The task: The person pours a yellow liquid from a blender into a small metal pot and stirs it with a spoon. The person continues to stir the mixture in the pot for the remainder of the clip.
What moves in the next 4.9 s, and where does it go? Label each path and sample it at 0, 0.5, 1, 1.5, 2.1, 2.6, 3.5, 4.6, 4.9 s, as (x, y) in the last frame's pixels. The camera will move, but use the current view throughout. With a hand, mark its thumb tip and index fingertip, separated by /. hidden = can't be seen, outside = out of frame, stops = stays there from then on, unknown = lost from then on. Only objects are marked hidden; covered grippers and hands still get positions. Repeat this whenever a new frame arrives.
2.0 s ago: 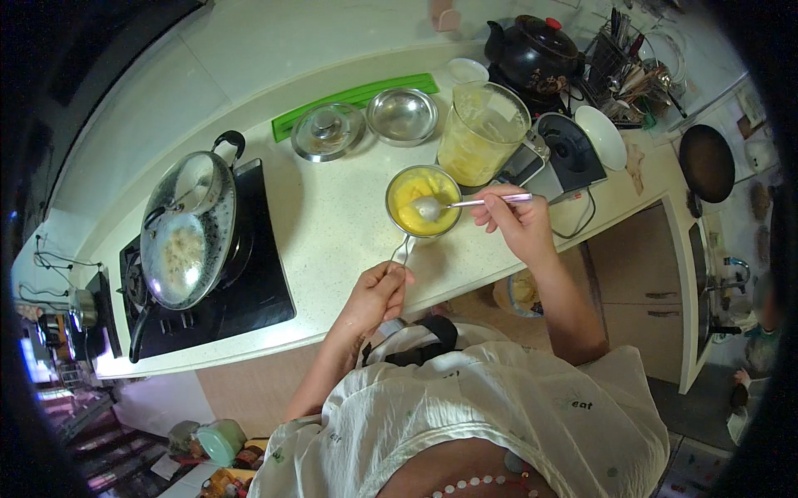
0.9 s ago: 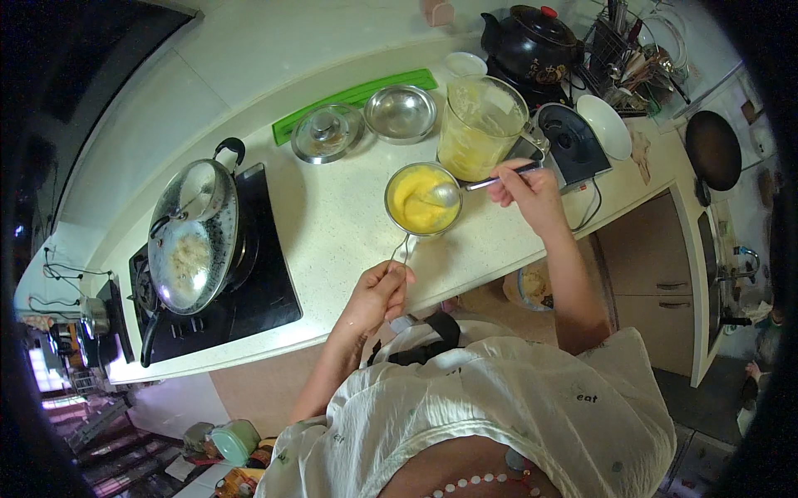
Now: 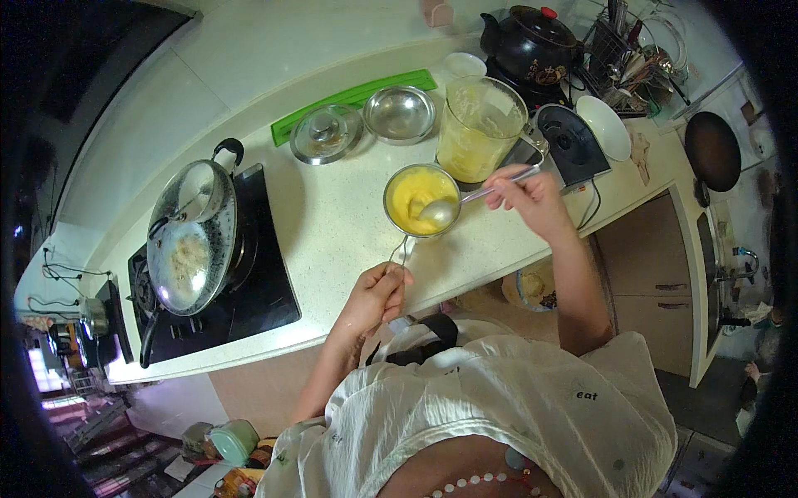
metal spoon: (478, 194) (480, 179) (468, 172) (460, 180) (472, 173) (462, 179) (479, 180) (458, 181) (463, 186)
right hand: (496, 177)/(488, 182) (496, 171)/(487, 173) (489, 162)/(482, 164) (481, 169)/(476, 174) (484, 167)/(478, 170) (482, 174)/(476, 178) (492, 176)/(486, 178) (482, 164)/(476, 168) (486, 171)/(479, 175)

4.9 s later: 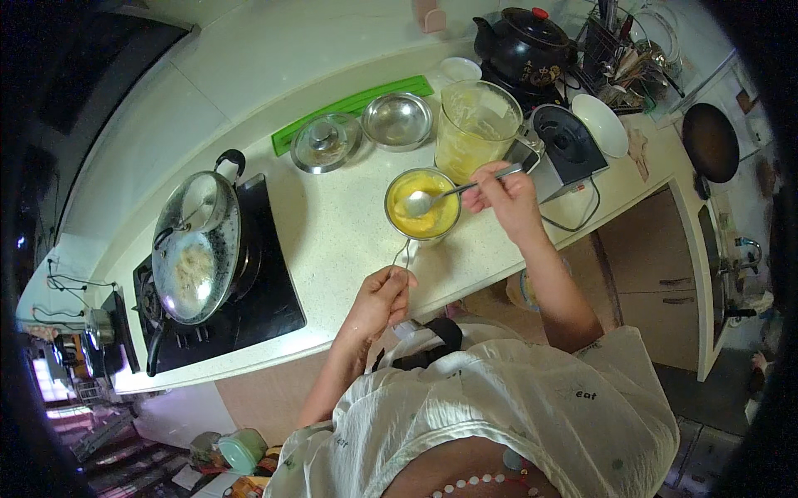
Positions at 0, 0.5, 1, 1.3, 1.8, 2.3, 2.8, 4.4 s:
metal spoon: (461, 189) (472, 186) (463, 192) (462, 189) (470, 205) (483, 195) (466, 180) (479, 200)
right hand: (484, 174)/(477, 178) (492, 181)/(485, 181) (485, 183)/(479, 185) (487, 182)/(481, 183) (488, 191)/(481, 192) (499, 189)/(493, 189) (483, 173)/(476, 176) (495, 188)/(489, 191)

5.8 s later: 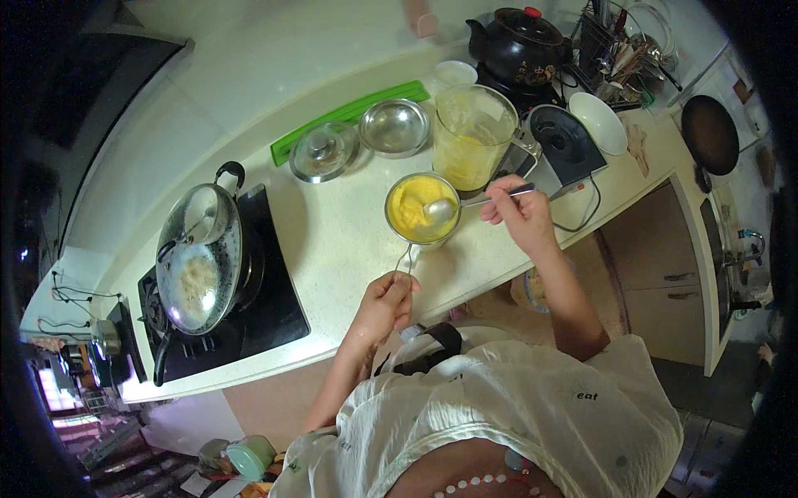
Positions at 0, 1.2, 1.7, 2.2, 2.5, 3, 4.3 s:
metal spoon: (478, 202) (447, 157) (456, 178) (460, 188) (457, 195) (460, 198) (467, 205)
right hand: (491, 191)/(485, 194) (452, 141)/(455, 146) (469, 155)/(470, 161) (472, 171)/(473, 178) (454, 182)/(464, 183) (468, 177)/(471, 186) (489, 191)/(481, 194)

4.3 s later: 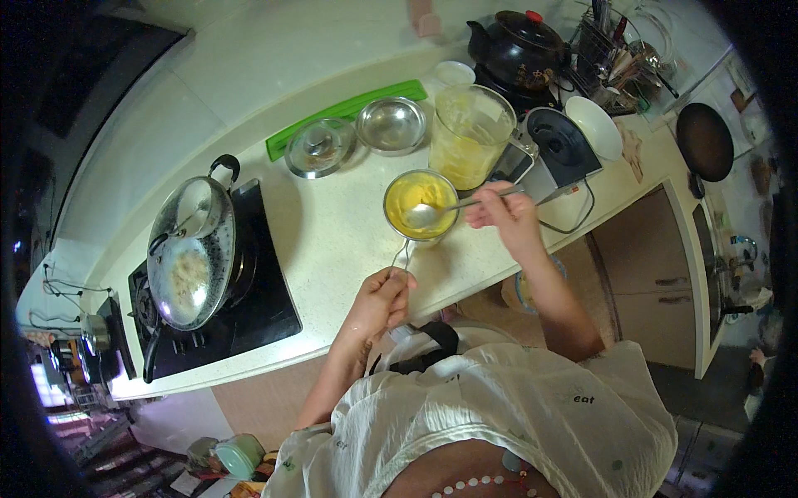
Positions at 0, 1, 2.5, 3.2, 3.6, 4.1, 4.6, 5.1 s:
metal spoon: (463, 204) (475, 190) (450, 182) (461, 197) (472, 182) (458, 191) (459, 163) (414, 168)
right hand: (486, 190)/(478, 194) (489, 180)/(482, 181) (465, 171)/(460, 176) (480, 183)/(474, 187) (483, 174)/(476, 177) (471, 183)/(466, 185) (456, 154)/(468, 157) (386, 132)/(400, 130)

